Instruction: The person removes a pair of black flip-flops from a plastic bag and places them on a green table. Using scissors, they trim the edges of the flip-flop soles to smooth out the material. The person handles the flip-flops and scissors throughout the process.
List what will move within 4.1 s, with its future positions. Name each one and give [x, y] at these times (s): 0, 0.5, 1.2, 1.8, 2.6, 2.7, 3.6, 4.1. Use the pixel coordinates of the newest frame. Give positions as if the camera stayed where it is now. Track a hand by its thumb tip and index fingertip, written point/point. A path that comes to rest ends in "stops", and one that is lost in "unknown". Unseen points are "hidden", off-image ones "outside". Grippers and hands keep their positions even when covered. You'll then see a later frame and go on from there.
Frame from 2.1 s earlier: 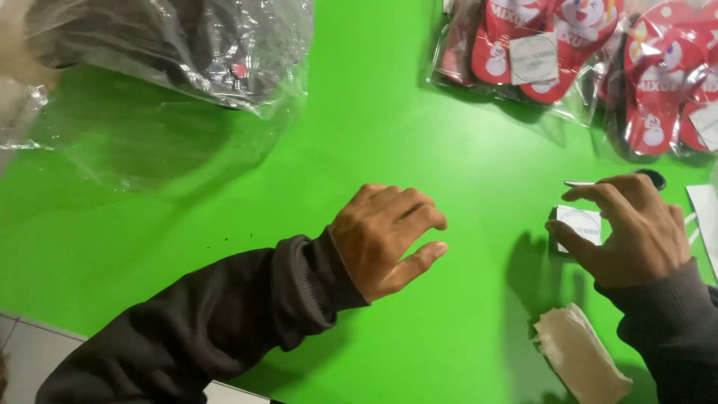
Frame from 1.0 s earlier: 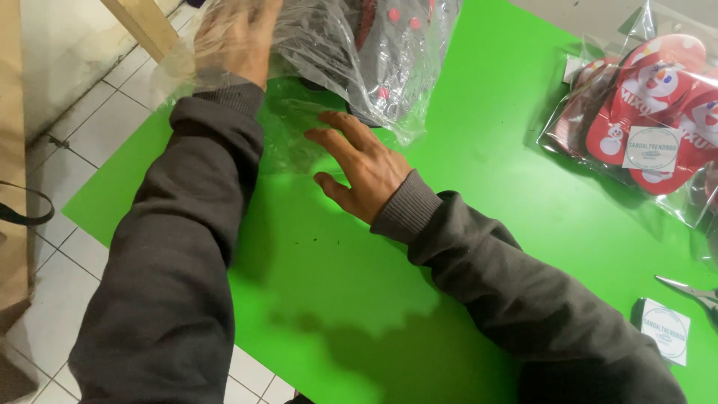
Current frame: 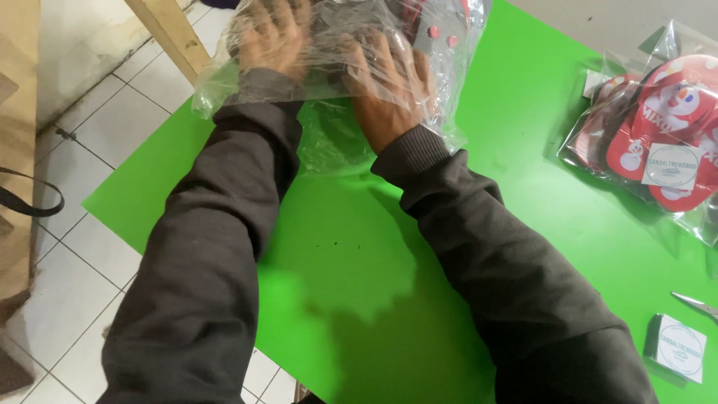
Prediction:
black Kuromi flip-flop: hidden [272, 101] [336, 221] [607, 297] [615, 297] [577, 306] [611, 283] [599, 281]
black Kuromi flip-flop: hidden hidden [227, 226] [453, 248] [589, 300] [561, 257] [529, 235] [495, 245]
left hand: [300, 40]/outside [291, 114]/[291, 102] [217, 253]/[200, 197] [454, 203]/[447, 206] [550, 162]/[566, 222] [547, 248]/[558, 256] [521, 265]/[504, 221] [501, 255]/[453, 226]
right hand: [354, 75]/[355, 38] [375, 65]/[365, 37] [461, 137]/[419, 133] outside/[699, 286] [664, 381]/[695, 376] [656, 382]/[665, 377] [572, 346]/[628, 277] outside

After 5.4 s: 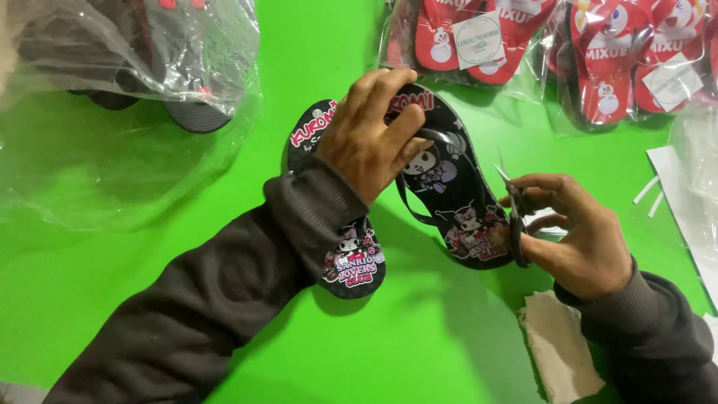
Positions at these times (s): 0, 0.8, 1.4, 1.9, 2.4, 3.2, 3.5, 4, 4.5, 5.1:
black Kuromi flip-flop: [447, 180] [396, 223] [393, 215] [393, 218] [388, 230] [480, 208] [402, 243] [380, 200] [380, 213] [382, 223]
black-handled scissors: [514, 211] [493, 234] [513, 217] [515, 216] [544, 182] [608, 110] [424, 159] [519, 219] [514, 234] [514, 240]
left hand: [434, 137]/[413, 117] [341, 218]/[344, 202] [326, 211]/[327, 193] [327, 223]/[329, 209] [371, 277]/[359, 283] [391, 285]/[367, 197] [367, 258]/[349, 180] [328, 207]/[303, 144] [330, 213]/[311, 180] [329, 220]/[321, 188]
right hand: [502, 240]/[515, 185] [478, 251]/[501, 213] [489, 241]/[510, 204] [490, 238]/[514, 202] [518, 211]/[534, 176] [545, 160]/[572, 109] [395, 203]/[415, 167] [511, 252]/[523, 203] [515, 262]/[521, 222] [514, 263]/[520, 227]

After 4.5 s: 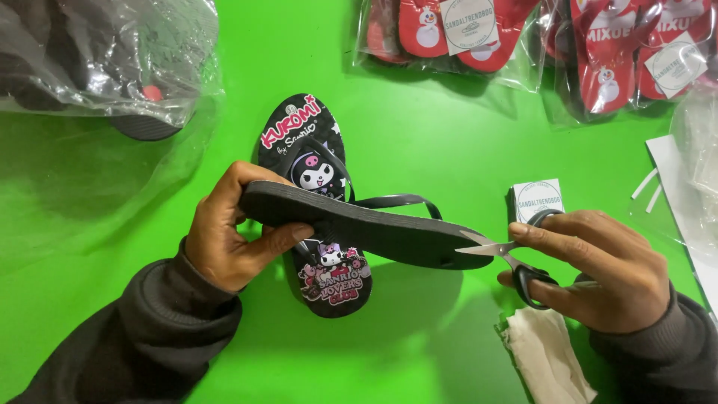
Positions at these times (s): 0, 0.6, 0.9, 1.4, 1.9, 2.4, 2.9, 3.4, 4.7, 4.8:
black Kuromi flip-flop: [365, 227] [366, 238] [367, 239] [369, 239] [369, 248] [368, 261] [367, 260] [370, 264] stops
black-handled scissors: [513, 252] [514, 260] [510, 268] [510, 273] [509, 278] [504, 281] [500, 279] [501, 283] stops
left hand: [307, 232]/[284, 195] [307, 239]/[296, 204] [308, 235]/[295, 204] [308, 234]/[294, 203] [310, 242]/[300, 209] [315, 247]/[304, 211] [316, 244]/[308, 206] [318, 249]/[306, 210] stops
right hand: [510, 274]/[518, 234] [510, 276]/[518, 239] [514, 284]/[514, 247] [512, 294]/[511, 253] [520, 297]/[513, 258] [511, 308]/[502, 261] [508, 298]/[498, 261] [514, 304]/[501, 264] stops

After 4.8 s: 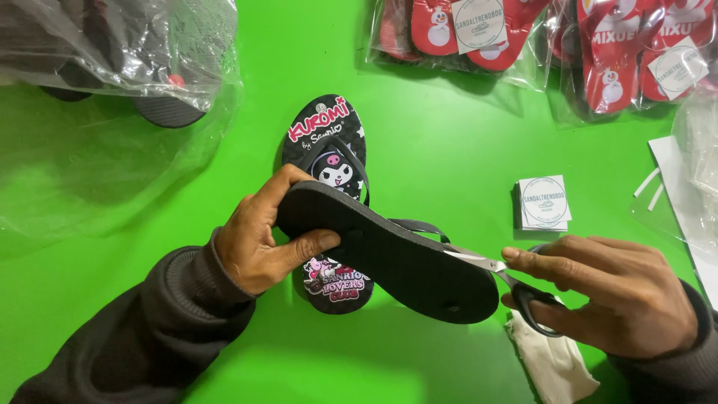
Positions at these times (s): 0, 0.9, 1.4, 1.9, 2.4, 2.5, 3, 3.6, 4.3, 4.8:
black Kuromi flip-flop: [385, 252] [389, 254] [389, 253] [391, 240] stops
black-handled scissors: [510, 274] [508, 270] [505, 271] [524, 266] [508, 286] [508, 286] [505, 288] [506, 290] [499, 290] [497, 289]
left hand: [333, 236]/[319, 201] [336, 237]/[323, 204] [336, 236]/[321, 203] [320, 232]/[321, 214] [316, 228]/[322, 210] [312, 227]/[323, 211] [318, 227]/[323, 209] [311, 230]/[324, 210] stops
right hand: [523, 295]/[508, 253] [529, 302]/[515, 251] [525, 293]/[509, 255] [530, 293]/[527, 243] [514, 298]/[511, 264] [512, 302]/[509, 266] [522, 306]/[512, 269] [515, 311]/[512, 269] [512, 303]/[500, 268] [506, 307]/[499, 268]

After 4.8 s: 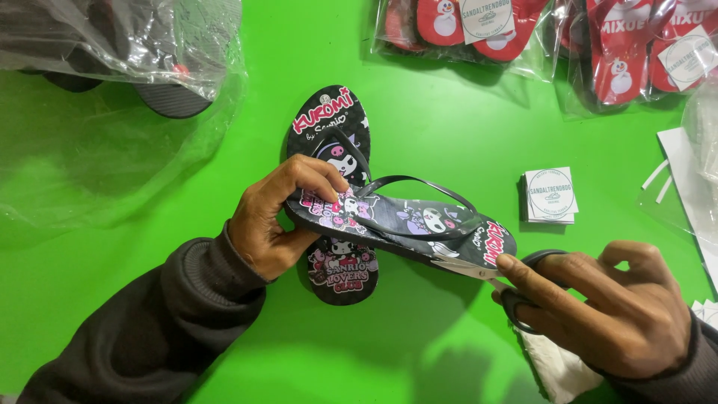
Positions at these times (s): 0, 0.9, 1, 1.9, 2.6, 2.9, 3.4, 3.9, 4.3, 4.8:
black Kuromi flip-flop: [399, 227] [399, 228] [399, 228] [400, 227] [399, 226] [389, 180] [333, 207] [359, 237] [355, 235] [354, 228]
black-handled scissors: [503, 278] [500, 279] [499, 279] [492, 277] [492, 272] [537, 261] [449, 258] [481, 219] [487, 220] [489, 260]
left hand: [316, 218]/[329, 201] [316, 219]/[329, 203] [316, 219]/[329, 203] [308, 225]/[331, 203] [318, 225]/[330, 205] [339, 246]/[340, 249] [410, 314]/[386, 320] [386, 296]/[385, 193] [391, 284]/[375, 189] [392, 275]/[373, 178]
right hand: [511, 296]/[505, 257] [513, 298]/[502, 257] [509, 301]/[500, 256] [507, 293]/[498, 256] [504, 286]/[497, 250] [509, 304]/[518, 243] [429, 302]/[433, 253] [469, 251]/[465, 206] [491, 243]/[484, 202] [509, 286]/[493, 249]

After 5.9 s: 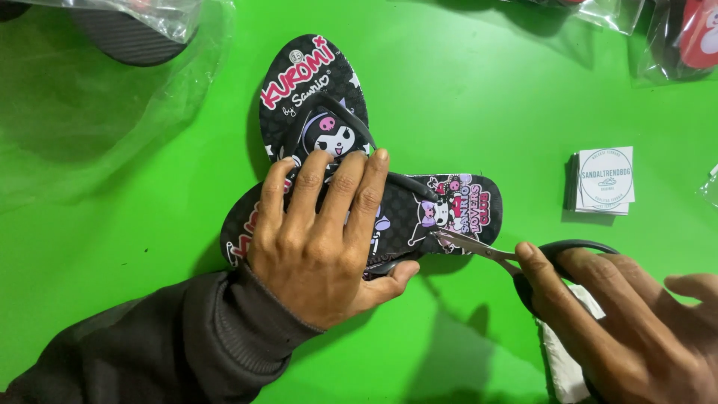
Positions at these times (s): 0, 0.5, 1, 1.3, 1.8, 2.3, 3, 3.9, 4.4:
black-handled scissors: [516, 263] [515, 256] [508, 265] [502, 263] [506, 264] [509, 268] [517, 277] [514, 276] [542, 264]
left hand: [420, 257]/[378, 152] [416, 260]/[393, 153] [426, 267]/[387, 152] [415, 266]/[387, 155] [421, 248]/[392, 161] [424, 246]/[390, 165] [433, 245]/[384, 169] [434, 287]/[390, 175] [423, 275]/[396, 184]
right hand: [534, 272]/[519, 242] [541, 278]/[519, 234] [523, 287]/[516, 258] [514, 277]/[509, 241] [527, 299]/[519, 259] [525, 297]/[520, 262] [533, 317]/[521, 270] [536, 302]/[523, 262] [558, 301]/[549, 252]

